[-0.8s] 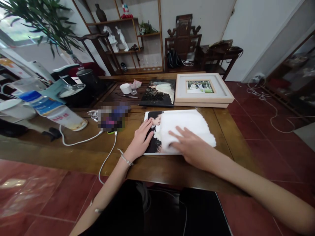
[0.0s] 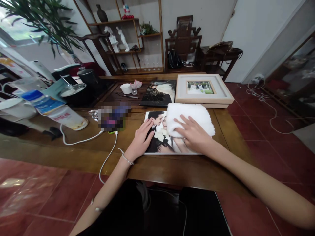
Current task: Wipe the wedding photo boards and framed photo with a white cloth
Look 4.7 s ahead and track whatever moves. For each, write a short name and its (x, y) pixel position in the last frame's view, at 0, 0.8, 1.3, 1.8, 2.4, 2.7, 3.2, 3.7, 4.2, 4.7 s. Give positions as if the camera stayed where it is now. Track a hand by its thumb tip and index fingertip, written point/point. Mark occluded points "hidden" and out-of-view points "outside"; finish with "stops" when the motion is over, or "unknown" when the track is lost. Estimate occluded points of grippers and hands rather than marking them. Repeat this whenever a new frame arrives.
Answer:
folded white cloth: (190, 121) (178, 130) stops
right hand: (185, 137)/(174, 132) (182, 148)/(165, 146) (181, 150)/(167, 149) (182, 148)/(165, 145) (181, 148)/(166, 146) unknown

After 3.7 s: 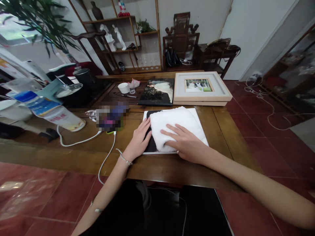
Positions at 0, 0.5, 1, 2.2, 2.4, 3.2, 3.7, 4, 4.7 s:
right hand: (180, 146)/(165, 145) (181, 147)/(165, 145) (180, 147)/(165, 146) (181, 150)/(167, 148) (180, 149)/(165, 144) (180, 148)/(165, 148) (181, 142)/(167, 139) stops

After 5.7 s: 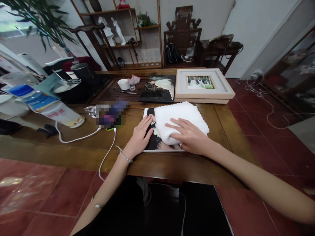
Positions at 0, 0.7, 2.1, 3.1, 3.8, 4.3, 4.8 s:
folded white cloth: (180, 122) (180, 122) (180, 120) (187, 118) (189, 117) (183, 123) (193, 114)
right hand: (183, 141)/(170, 138) (183, 141)/(169, 138) (181, 137)/(169, 134) (186, 132)/(174, 127) (185, 131)/(174, 126) (184, 140)/(171, 137) (191, 127)/(179, 121)

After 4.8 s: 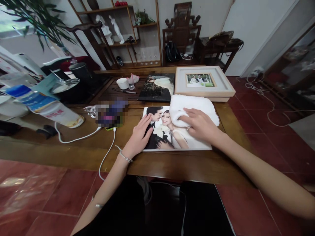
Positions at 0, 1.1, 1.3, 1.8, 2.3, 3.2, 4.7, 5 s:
folded white cloth: (193, 113) (184, 120) (184, 120) (184, 120) (184, 120) (191, 121) (189, 117) (182, 125)
right hand: (192, 125)/(179, 120) (182, 138)/(171, 134) (183, 138)/(171, 134) (182, 138)/(170, 134) (183, 138)/(170, 133) (188, 137)/(176, 134) (180, 132)/(172, 125) (181, 142)/(168, 137)

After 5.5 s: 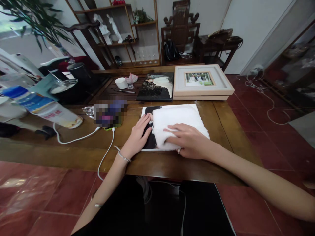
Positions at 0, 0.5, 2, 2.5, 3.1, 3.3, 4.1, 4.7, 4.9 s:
folded white cloth: (180, 128) (188, 112) (189, 116) (189, 116) (181, 121) (192, 112) (188, 117) (181, 123) (182, 123)
right hand: (179, 146)/(165, 142) (184, 125)/(175, 121) (185, 131)/(174, 126) (185, 131)/(175, 126) (180, 139)/(169, 134) (188, 124)/(178, 119) (181, 130)/(173, 126) (179, 141)/(168, 137) (178, 141)/(168, 136)

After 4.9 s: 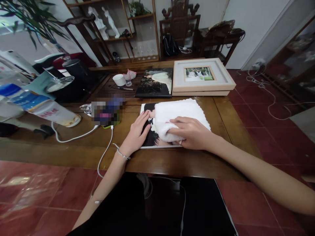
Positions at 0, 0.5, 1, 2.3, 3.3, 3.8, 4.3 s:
folded white cloth: (181, 119) (176, 129) (180, 116) (177, 125) (183, 121) (182, 116) (183, 115)
right hand: (178, 138)/(167, 133) (177, 146)/(166, 145) (179, 134)/(167, 129) (174, 143)/(165, 141) (180, 139)/(169, 135) (179, 134)/(168, 131) (180, 132)/(170, 129)

